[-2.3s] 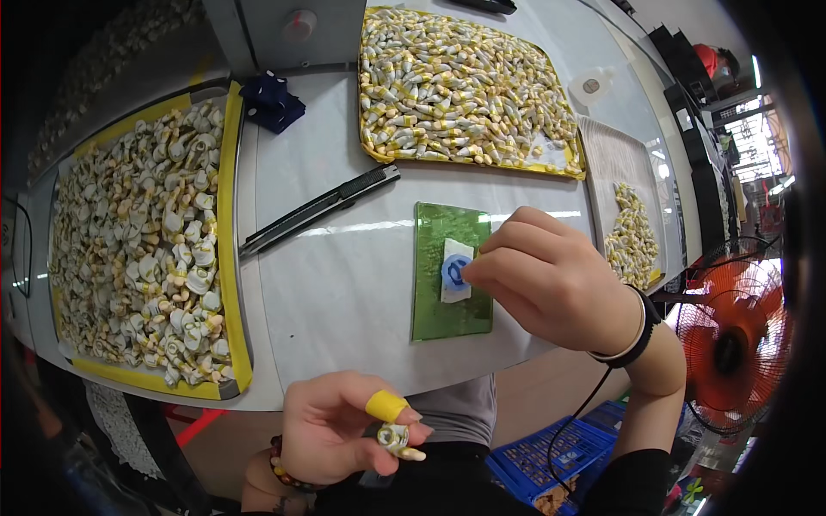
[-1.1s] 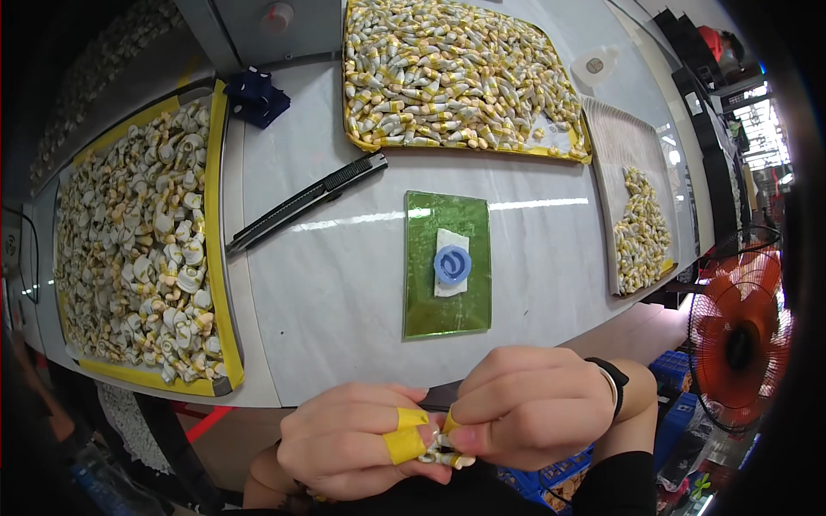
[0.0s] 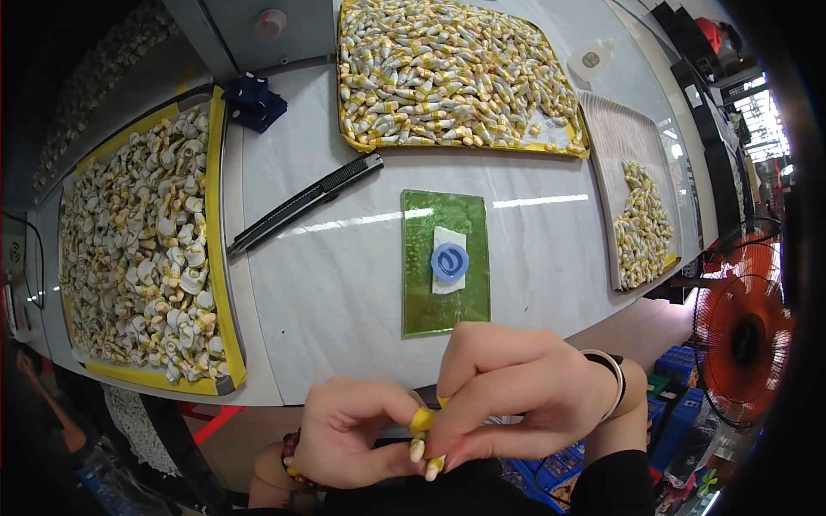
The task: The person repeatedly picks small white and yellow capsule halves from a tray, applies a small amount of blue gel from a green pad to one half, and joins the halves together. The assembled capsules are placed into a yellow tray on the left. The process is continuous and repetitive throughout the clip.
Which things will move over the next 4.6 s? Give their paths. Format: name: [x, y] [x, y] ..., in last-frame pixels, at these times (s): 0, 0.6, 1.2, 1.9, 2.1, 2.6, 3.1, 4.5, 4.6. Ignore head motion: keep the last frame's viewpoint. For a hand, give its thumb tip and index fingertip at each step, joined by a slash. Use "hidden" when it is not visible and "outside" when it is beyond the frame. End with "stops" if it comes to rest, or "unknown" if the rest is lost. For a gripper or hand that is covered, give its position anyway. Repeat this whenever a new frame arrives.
small white figurine torso: hidden hidden hidden hidden hidden hidden [341, 499] [439, 437] [444, 438]
left hand: [425, 462]/[433, 428] [436, 455]/[439, 426] [429, 476]/[430, 440] [86, 116]/[73, 115] [94, 118]/[83, 120] [61, 132]/[53, 135] [339, 507]/[363, 488] [415, 420]/[457, 423] [420, 420]/[458, 423]
right hand: [452, 454]/[435, 445] [463, 468]/[447, 452] [441, 464]/[436, 453] [549, 388]/[559, 377] [566, 378]/[578, 368] [529, 132]/[528, 124] [497, 279]/[484, 268] [468, 419]/[473, 403] [470, 418]/[467, 407]

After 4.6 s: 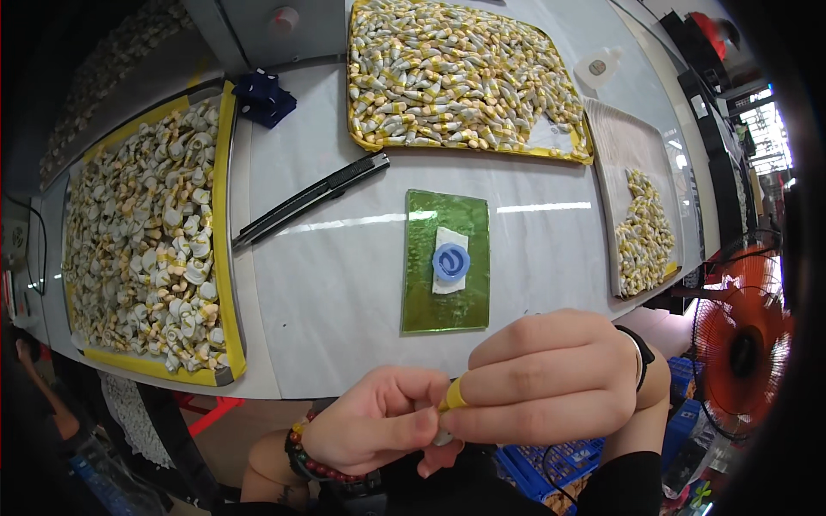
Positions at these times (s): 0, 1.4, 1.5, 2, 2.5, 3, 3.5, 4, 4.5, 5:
small white figurine torso: [441, 436] [407, 439] [404, 442] [415, 443] [435, 449] [439, 453] [418, 430] [431, 445] stops
white and yellow figurine arm: hidden [422, 449] [417, 455] [441, 458] [458, 464] [459, 464] [405, 446] [423, 449] stops
white and yellow figurine arm: hidden hidden hidden [440, 429] [450, 437] [448, 437] [429, 450] [443, 466] [443, 459] [437, 466]
left hand: [419, 417]/[456, 423] [377, 465]/[425, 422] [376, 469]/[421, 422] [429, 486]/[408, 431] [440, 463]/[436, 431] [442, 461]/[438, 436] [428, 451]/[423, 406] [434, 468]/[437, 441] [433, 456]/[430, 433] [428, 462]/[426, 432]
right hand: [468, 416]/[466, 404] [496, 275]/[493, 267] [492, 272]/[489, 259] [462, 418]/[464, 414] [467, 428]/[476, 428] [458, 433]/[471, 431] [470, 441]/[465, 427] [444, 462]/[433, 445] [444, 458]/[434, 441] [454, 472]/[447, 445]

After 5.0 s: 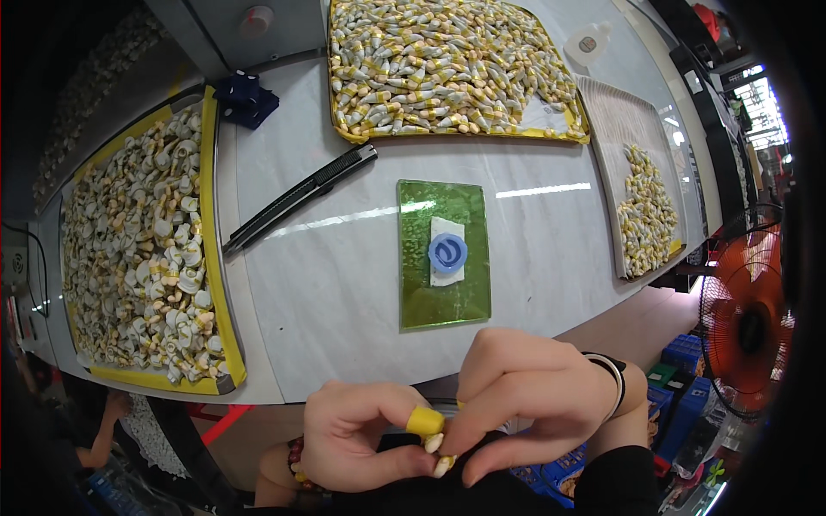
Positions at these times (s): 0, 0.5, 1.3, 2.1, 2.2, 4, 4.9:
small white figurine torso: hidden hidden hidden outside outside [402, 436] [435, 424]
left hand: [435, 460]/[431, 429] [442, 456]/[437, 432] [64, 135]/[63, 123] outside outside/[366, 515] [372, 456]/[420, 407] [406, 414]/[443, 422]
right hand: [462, 470]/[452, 444] [462, 463]/[454, 442] [532, 406]/[549, 379] [582, 121]/[583, 110] [578, 112]/[577, 104] [484, 261]/[474, 254] [471, 402]/[466, 408]

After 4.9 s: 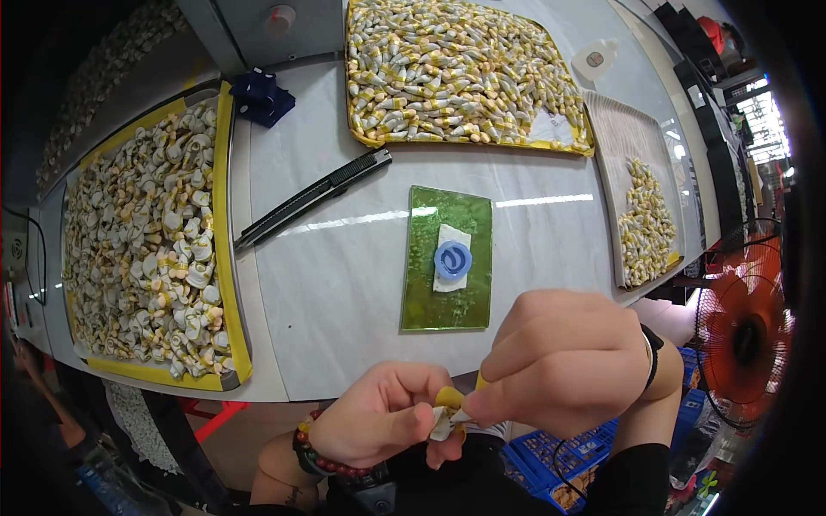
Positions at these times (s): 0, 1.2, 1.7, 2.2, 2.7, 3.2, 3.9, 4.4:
small white figurine torso: [440, 423] [455, 446] [434, 439] [431, 409] [422, 403] [392, 415] [448, 438] [463, 440]
white and yellow figurine arm: [460, 417] [481, 446] [450, 457] [424, 408] [415, 395] [387, 415] [472, 449] [484, 451]
white and yellow figurine arm: hidden hidden hidden hidden [511, 296] [496, 349] [465, 427] [474, 428]
left hand: [414, 413]/[447, 422] [467, 456]/[462, 417] [423, 473]/[440, 413] [400, 418]/[442, 389] [377, 408]/[441, 386] [367, 436]/[404, 392] [463, 452]/[447, 416] [468, 448]/[463, 412]
right hand: [478, 401]/[475, 405] [515, 435]/[503, 438] [650, 249]/[665, 224] [636, 170]/[640, 163] [539, 296]/[527, 285] [485, 277]/[476, 267] [477, 421]/[487, 420] [481, 421]/[495, 419]

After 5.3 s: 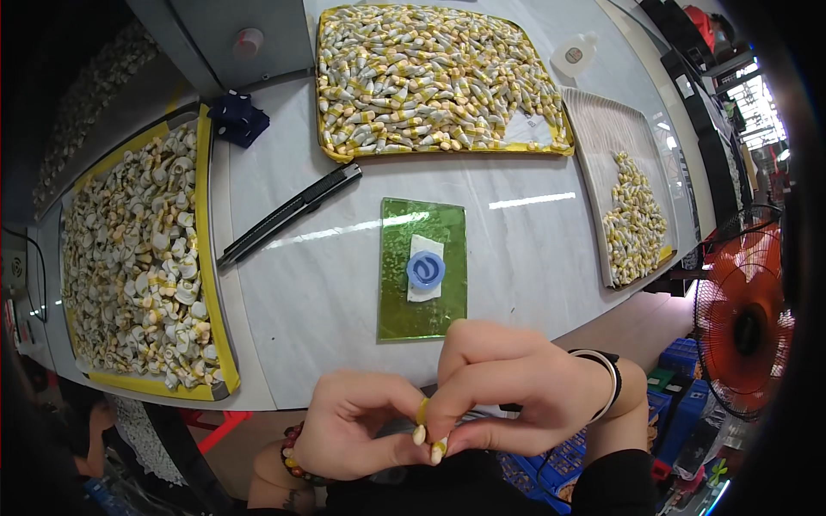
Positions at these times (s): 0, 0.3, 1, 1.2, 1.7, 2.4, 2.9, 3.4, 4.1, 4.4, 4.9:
small white figurine torso: [429, 436] [414, 462] hidden hidden hidden hidden hidden hidden hidden hidden hidden
small white figurine torso: hidden hidden hidden hidden [25, 284] [380, 414] [391, 447] [386, 439] [407, 434] [423, 442] [423, 447]
white and yellow figurine arm: [439, 450] [424, 473] hidden hidden hidden hidden hidden hidden hidden hidden hidden
left hand: [427, 456]/[436, 421] [399, 470]/[392, 440] [105, 115]/[102, 103] [101, 115]/[102, 108] [12, 269]/[33, 232] [347, 417]/[407, 386] [355, 461]/[413, 425] [350, 446]/[407, 422] [373, 421]/[420, 427] [398, 425]/[430, 434] [409, 444]/[434, 428]
right hand: [449, 448]/[438, 434] [466, 474]/[452, 445] [540, 418]/[551, 402] [554, 407]/[566, 396] [586, 159]/[588, 142] [556, 113]/[545, 109] [477, 295]/[462, 278] [464, 291]/[449, 277] [459, 415]/[434, 405] [452, 426]/[440, 413] [466, 425]/[445, 418]

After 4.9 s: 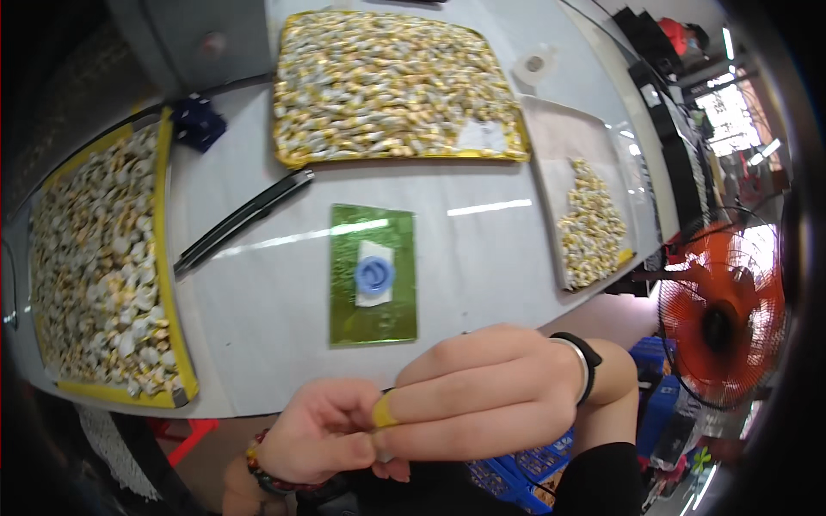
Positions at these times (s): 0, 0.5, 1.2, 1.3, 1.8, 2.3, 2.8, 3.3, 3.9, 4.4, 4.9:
small white figurine torso: [383, 450] [365, 428] [353, 423] [347, 427] [329, 439] [363, 451] [387, 456] [394, 461] [366, 437] [384, 456] [391, 456]
white and yellow figurine arm: [371, 426] [372, 423] [347, 416] [340, 422] [335, 443] [388, 463] [408, 467] [412, 471] [356, 441] [379, 456] [391, 455]
white and yellow figurine arm: hidden hidden [533, 251] [479, 290] [441, 356] [392, 429] [393, 445] [399, 446] [376, 452] [396, 471] [403, 471]
left hand: [368, 447]/[393, 431] [342, 439]/[382, 404] [316, 431]/[375, 402] [314, 439]/[368, 406] [311, 466]/[337, 418] [381, 464]/[357, 428] [392, 456]/[377, 439] [391, 454]/[372, 446] [386, 453]/[374, 410] [395, 469]/[389, 438] [394, 464]/[383, 429]
right hand: [423, 427]/[400, 420] [585, 201]/[579, 188] [547, 248]/[538, 229] [499, 290]/[493, 274] [419, 281]/[402, 273] [415, 411]/[409, 413] [409, 436]/[421, 436] [408, 439]/[423, 438] [412, 446]/[402, 428] [396, 464]/[384, 448] [399, 459]/[397, 446]

